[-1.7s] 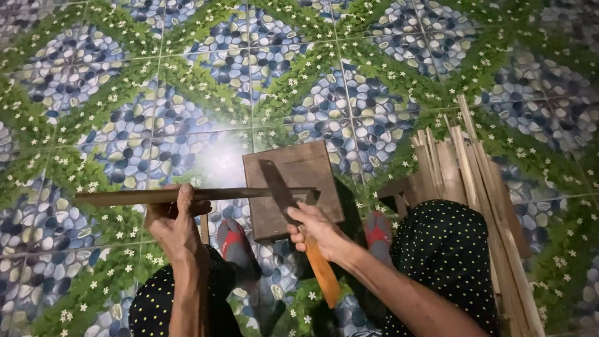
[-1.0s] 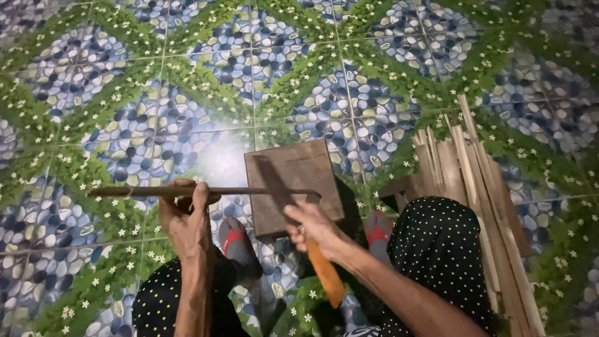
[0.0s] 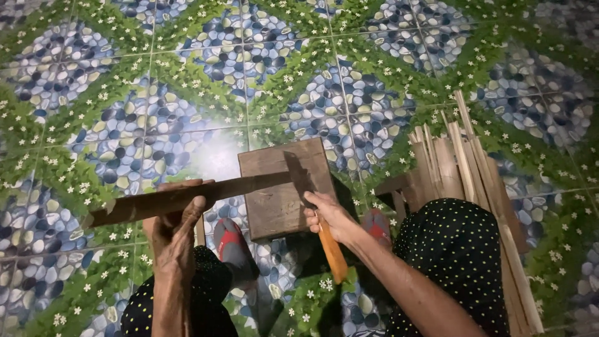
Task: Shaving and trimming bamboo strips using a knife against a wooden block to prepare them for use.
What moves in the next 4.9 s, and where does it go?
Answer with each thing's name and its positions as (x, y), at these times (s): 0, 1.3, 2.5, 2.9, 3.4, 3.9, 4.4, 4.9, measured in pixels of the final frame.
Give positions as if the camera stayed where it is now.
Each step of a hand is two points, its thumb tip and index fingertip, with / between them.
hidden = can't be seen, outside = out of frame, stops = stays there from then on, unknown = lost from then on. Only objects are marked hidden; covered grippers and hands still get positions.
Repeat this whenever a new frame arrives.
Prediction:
dark bamboo strip: (197, 196) (227, 199) (235, 205) (229, 205) (225, 203) (214, 196) (207, 195) (210, 193)
knife with orange handle: (314, 213) (276, 204) (293, 202) (326, 197) (335, 200) (325, 198) (320, 197) (284, 189)
left hand: (208, 178)/(185, 178) (237, 202)/(228, 195) (241, 210)/(241, 201) (238, 207)/(236, 199) (234, 208)/(229, 200) (223, 198)/(215, 188) (217, 199)/(213, 185) (218, 199)/(212, 182)
right hand: (303, 194)/(303, 198) (288, 217)/(272, 194) (304, 215)/(293, 199) (323, 200)/(325, 205) (334, 211)/(335, 219) (323, 202)/(320, 180) (315, 199)/(316, 201) (288, 200)/(283, 176)

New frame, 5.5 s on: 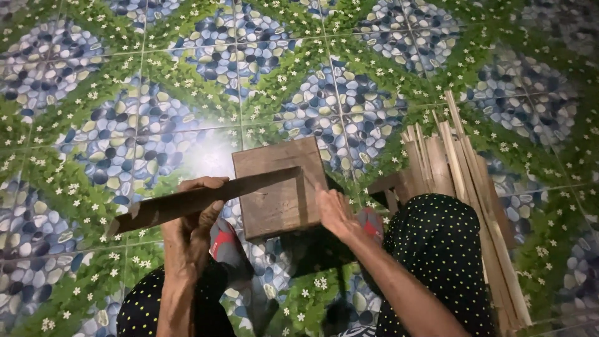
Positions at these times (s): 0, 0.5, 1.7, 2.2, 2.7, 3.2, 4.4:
dark bamboo strip: (208, 196) (209, 194) (221, 206) (218, 205) (211, 203) stops
knife with orange handle: (321, 192) (320, 191) (318, 213) (318, 213) (331, 211) (328, 221) (308, 228)
left hand: (220, 202)/(218, 185) (223, 199)/(211, 185) (232, 204)/(213, 200) (231, 201)/(210, 198) (223, 195)/(207, 195) (227, 194)/(222, 202) (221, 194)/(214, 194)
right hand: (321, 187)/(323, 211) (319, 195)/(318, 193) (311, 215)/(313, 226) (318, 220)/(317, 229) (330, 217)/(332, 224) (323, 206)/(322, 208) (294, 207)/(299, 216)

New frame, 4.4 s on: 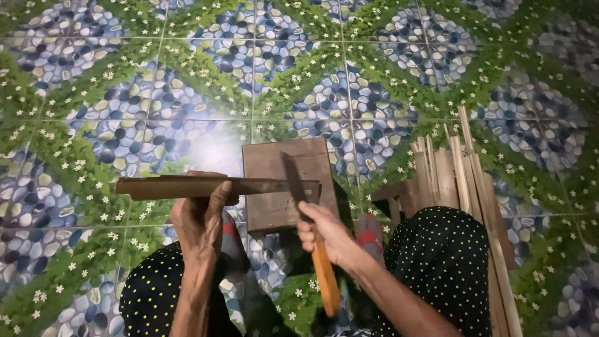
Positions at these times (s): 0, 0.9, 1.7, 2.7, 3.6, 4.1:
dark bamboo strip: (217, 186) (377, 137) (222, 180) (244, 194) (242, 194) (237, 194)
knife with orange handle: (310, 225) (349, 176) (328, 217) (310, 195) (331, 196) (332, 195)
left hand: (231, 180)/(224, 180) (305, 198)/(303, 204) (210, 178)/(213, 173) (250, 195)/(250, 188) (245, 197)/(247, 190) (245, 195)/(246, 189)
right hand: (299, 202)/(302, 212) (330, 169)/(331, 169) (326, 191)/(322, 196) (313, 204)/(311, 208) (333, 205)/(334, 213) (334, 205)/(331, 209)

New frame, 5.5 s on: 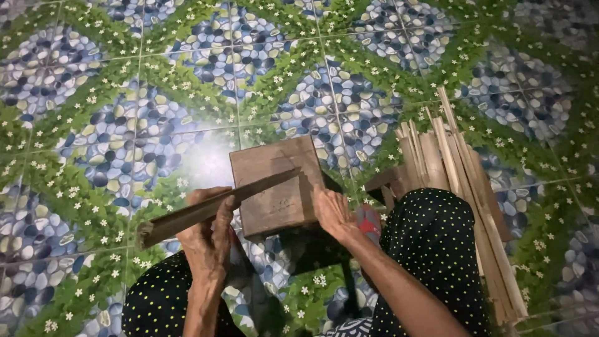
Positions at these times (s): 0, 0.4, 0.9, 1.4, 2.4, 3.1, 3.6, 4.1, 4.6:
dark bamboo strip: (223, 200) (223, 201) (208, 196) (198, 200) (198, 199) (195, 200) (198, 202) (193, 204) (194, 195)
knife with orange handle: (316, 192) (326, 194) (324, 204) (305, 215) (309, 213) (311, 214) (308, 213) (304, 212) (312, 210)
left hand: (228, 200)/(229, 193) (228, 201)/(234, 195) (217, 188)/(204, 187) (211, 187)/(198, 193) (210, 185)/(198, 192) (207, 187)/(194, 193) (198, 184)/(191, 193) (197, 190)/(192, 200) (196, 191)/(185, 181)
right hand: (321, 199)/(318, 199) (329, 204)/(325, 174) (313, 189)/(315, 188) (294, 193)/(296, 199) (300, 192)/(300, 201) (299, 192)/(301, 198) (295, 193)/(299, 201) (291, 192)/(294, 199) (300, 191)/(301, 197)

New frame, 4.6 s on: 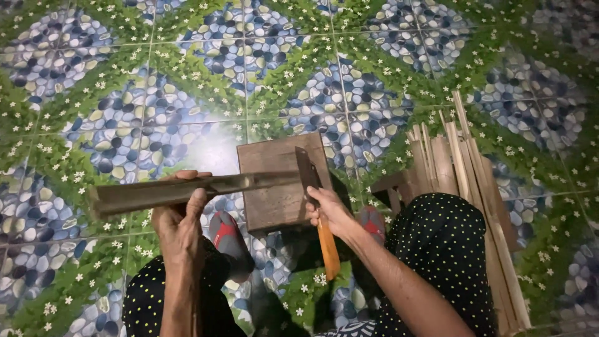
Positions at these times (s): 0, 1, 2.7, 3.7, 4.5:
knife with orange handle: (316, 209) (309, 220) (304, 217) (308, 220) (286, 228)
left hand: (204, 183)/(194, 172) (212, 183)/(195, 176) (205, 183)/(200, 195) (201, 186)/(186, 204) (202, 189)/(198, 195)
right hand: (306, 188)/(307, 195) (298, 196)/(302, 204) (294, 197)/(297, 206) (299, 197)/(299, 206) (275, 204)/(280, 214)

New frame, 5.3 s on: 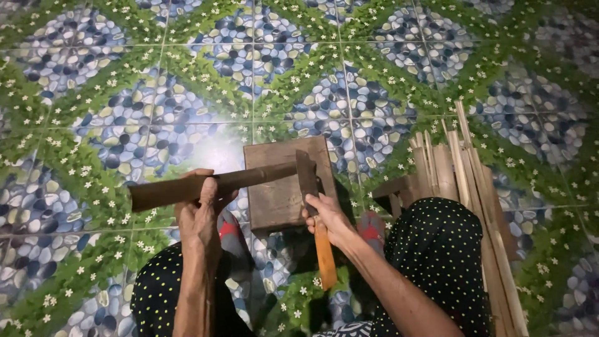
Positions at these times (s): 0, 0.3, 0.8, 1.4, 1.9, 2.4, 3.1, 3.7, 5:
dark bamboo strip: (226, 181) (240, 187) (245, 186) (236, 184) (233, 185) (233, 189) (231, 187) (238, 177) (241, 177)
knife with orange handle: (316, 213) (309, 208) (303, 204) (295, 208) (297, 204) (299, 202) (284, 210) (302, 198) (302, 197)
left hand: (207, 171)/(212, 171) (218, 184)/(221, 183) (223, 184)/(222, 178) (213, 187)/(218, 183) (211, 189)/(211, 188) (211, 192)/(208, 186) (205, 189)/(202, 185) (222, 178)/(215, 169) (235, 179)/(230, 173)
right hand: (305, 196)/(305, 199) (296, 190)/(296, 196) (288, 184)/(291, 192) (281, 189)/(283, 199) (282, 186)/(283, 197) (284, 186)/(286, 193) (274, 196)/(276, 201) (283, 182)/(287, 191) (288, 179)/(290, 187)

